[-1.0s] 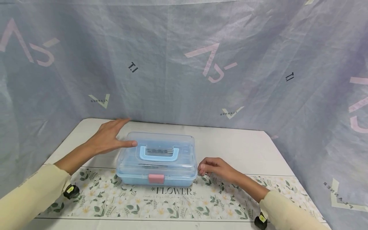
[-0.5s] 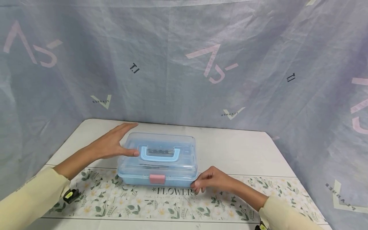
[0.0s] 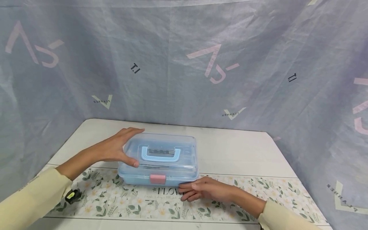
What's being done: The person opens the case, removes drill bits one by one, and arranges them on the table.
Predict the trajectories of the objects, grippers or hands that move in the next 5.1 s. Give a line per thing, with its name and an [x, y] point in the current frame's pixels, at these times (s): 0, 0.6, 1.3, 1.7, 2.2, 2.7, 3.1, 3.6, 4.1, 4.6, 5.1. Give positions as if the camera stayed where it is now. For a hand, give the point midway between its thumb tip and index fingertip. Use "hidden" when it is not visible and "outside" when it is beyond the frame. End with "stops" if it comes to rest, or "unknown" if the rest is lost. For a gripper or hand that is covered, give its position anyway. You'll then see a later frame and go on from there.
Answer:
right hand: [185, 186] [171, 187] [162, 182] [160, 182] [159, 184] [159, 185] [160, 189] [171, 195] [189, 189] [203, 161] [198, 159]

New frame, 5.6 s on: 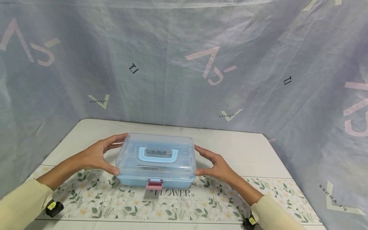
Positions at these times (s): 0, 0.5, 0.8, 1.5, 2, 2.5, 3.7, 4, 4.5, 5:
light blue plastic case with clear lid: [156, 160] [156, 159] [156, 158] [156, 158] [156, 157] [157, 155] [158, 150] stops
left hand: [124, 152] [125, 146] [126, 139] [125, 134] [123, 131] [123, 133] [127, 123] [128, 121] [129, 119] [131, 117]
right hand: [195, 159] [195, 155] [195, 150] [195, 150] [197, 144] [197, 140] [197, 126] [197, 126] [196, 124] [195, 122]

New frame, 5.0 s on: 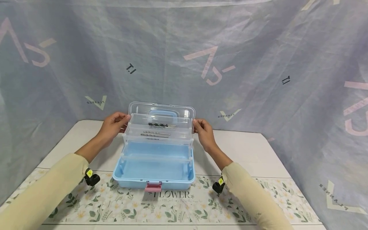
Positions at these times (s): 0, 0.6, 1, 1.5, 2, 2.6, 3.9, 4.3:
left hand: [129, 118] [130, 118] [131, 122] [131, 126] [131, 128] [127, 128] [132, 153] [133, 157]
right hand: [193, 122] [192, 123] [191, 126] [190, 130] [190, 132] [193, 132] [183, 116] [180, 116]

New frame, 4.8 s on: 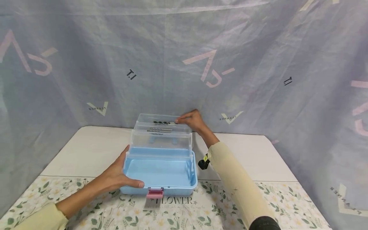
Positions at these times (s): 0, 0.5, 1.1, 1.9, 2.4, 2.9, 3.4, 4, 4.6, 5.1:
black and silver drill bit: [166, 122] [166, 122] [169, 121] [171, 119] [174, 119] [182, 117] [192, 118] [202, 119] [211, 123] [213, 132]
right hand: [177, 121] [176, 122] [180, 122] [182, 120] [185, 119] [193, 119] [203, 118] [212, 119] [221, 124] [223, 133]

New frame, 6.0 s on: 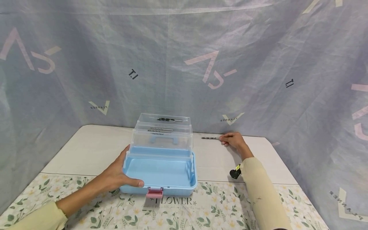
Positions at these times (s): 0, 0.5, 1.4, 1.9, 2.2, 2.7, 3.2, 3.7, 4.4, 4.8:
right hand: [221, 138] [220, 139] [220, 138] [220, 138] [220, 137] [216, 132] [207, 126] [198, 121] [185, 118] [181, 119]

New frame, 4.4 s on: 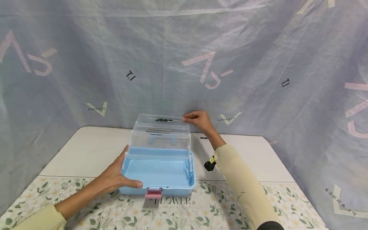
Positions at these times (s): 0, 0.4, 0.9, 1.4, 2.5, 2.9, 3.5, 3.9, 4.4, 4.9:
black and silver drill bit: [169, 121] [169, 121] [170, 121] [170, 123] [177, 116] [182, 115] [191, 115] [197, 116] [202, 120] [206, 129]
right hand: [183, 119] [179, 119] [177, 122] [178, 122] [185, 117] [191, 117] [201, 116] [206, 118] [212, 121] [215, 129]

